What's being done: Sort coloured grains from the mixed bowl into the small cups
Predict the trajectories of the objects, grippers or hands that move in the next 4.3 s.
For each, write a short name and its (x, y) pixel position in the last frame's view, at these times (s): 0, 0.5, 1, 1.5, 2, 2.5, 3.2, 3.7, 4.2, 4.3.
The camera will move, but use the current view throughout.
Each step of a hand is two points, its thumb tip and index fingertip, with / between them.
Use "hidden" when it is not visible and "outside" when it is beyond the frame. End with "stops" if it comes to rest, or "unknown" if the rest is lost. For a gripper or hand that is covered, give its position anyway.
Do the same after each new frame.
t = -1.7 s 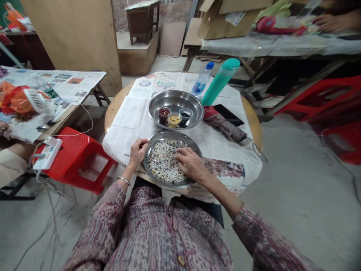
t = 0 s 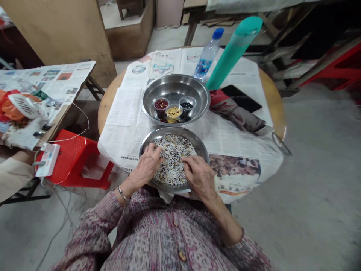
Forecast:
left hand: (161, 158)/(164, 152) (178, 162)/(180, 165) (172, 154)/(174, 146) (187, 148)/(191, 143) (178, 178)/(181, 173) (165, 155)/(168, 157) (188, 166)/(190, 165) (170, 159)/(174, 161) (162, 161)/(168, 160) (161, 160)/(167, 159)
right hand: (186, 163)/(180, 161) (191, 162)/(185, 157) (193, 162)/(186, 155) (196, 162)/(190, 155) (200, 163)/(193, 155) (201, 163)/(195, 155) (202, 163)/(195, 156) (200, 163)/(194, 157) (197, 164)/(191, 158) (197, 164)/(190, 158)

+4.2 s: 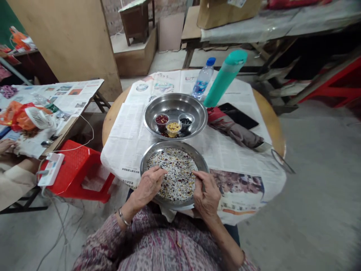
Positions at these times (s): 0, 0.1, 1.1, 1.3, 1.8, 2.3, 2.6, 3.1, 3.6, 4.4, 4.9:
small red grain: hidden hidden (166, 164) (168, 149) (168, 120) hidden hidden hidden hidden hidden hidden
left hand: (163, 175)/(169, 174) (162, 173)/(168, 173) (167, 167)/(167, 164) (170, 149)/(170, 146) (167, 119)/(171, 120) (167, 129)/(168, 130) (167, 163)/(166, 154) (176, 187)/(177, 189) (159, 181)/(165, 181) (157, 183)/(163, 181) (150, 166)/(153, 164)
right hand: (198, 180)/(192, 173) (198, 180)/(191, 174) (197, 179)/(191, 175) (196, 179)/(190, 175) (197, 178)/(191, 175) (197, 179)/(190, 174) (196, 178)/(188, 173) (195, 178)/(188, 174) (175, 181)/(168, 174) (169, 192)/(164, 195) (177, 168)/(172, 164)

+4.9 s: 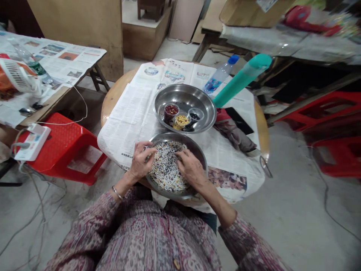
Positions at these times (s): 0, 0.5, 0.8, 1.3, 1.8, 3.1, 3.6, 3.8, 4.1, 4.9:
pinch of coloured grains: hidden hidden (167, 166) (176, 116) (170, 110) hidden hidden hidden hidden hidden
left hand: (154, 153)/(157, 151) (151, 144)/(155, 142) stops
right hand: (179, 159)/(173, 155) (166, 159)/(163, 157) (170, 168)/(168, 170) (178, 118)/(174, 117) (173, 111)/(170, 111) (159, 150)/(158, 145) (175, 176)/(169, 177) (171, 180)/(165, 182) (176, 153)/(178, 146) (168, 159)/(164, 152)

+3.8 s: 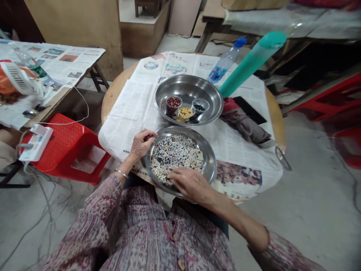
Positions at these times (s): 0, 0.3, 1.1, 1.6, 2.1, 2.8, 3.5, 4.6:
small yellow grain: hidden hidden hidden hidden hidden (185, 128) (180, 112) hidden
right hand: (175, 177)/(169, 178) (180, 147)/(181, 140) (171, 154)/(166, 148) (178, 164)/(173, 167) (180, 161)/(177, 156) (186, 131)/(181, 130) (183, 112)/(180, 115) (168, 145)/(169, 140)

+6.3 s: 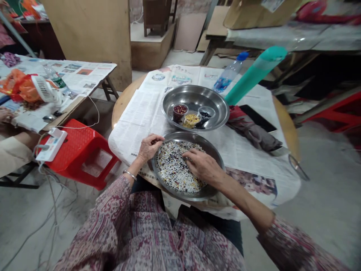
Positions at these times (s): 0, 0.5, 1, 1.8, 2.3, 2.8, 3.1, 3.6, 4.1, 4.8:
left hand: (161, 142)/(164, 141) (160, 142)/(163, 141) (159, 143)/(163, 141) (160, 143)/(163, 140) (159, 143)/(162, 140) (170, 154)/(173, 147) (174, 176)/(182, 168) (189, 166)/(190, 147) (192, 184)/(200, 181) (187, 167)/(190, 160)
right hand: (186, 160)/(181, 159) (190, 157)/(187, 153) (168, 177)/(162, 174) (187, 163)/(182, 155) (170, 163)/(163, 161) (200, 170)/(197, 173) (198, 168)/(197, 172) (206, 170)/(200, 163) (214, 174)/(207, 164) (212, 172)/(207, 165)

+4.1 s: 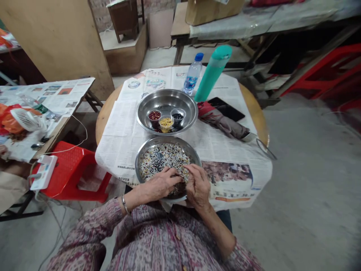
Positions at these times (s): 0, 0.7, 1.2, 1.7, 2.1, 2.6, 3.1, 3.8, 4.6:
left hand: (175, 186)/(182, 183) (169, 171)/(170, 163) (178, 170)/(183, 166) (175, 163)/(177, 164) (171, 189)/(175, 181) (181, 167)/(180, 148) (168, 182)/(169, 182) (173, 173)/(170, 152) (170, 148)/(171, 150)

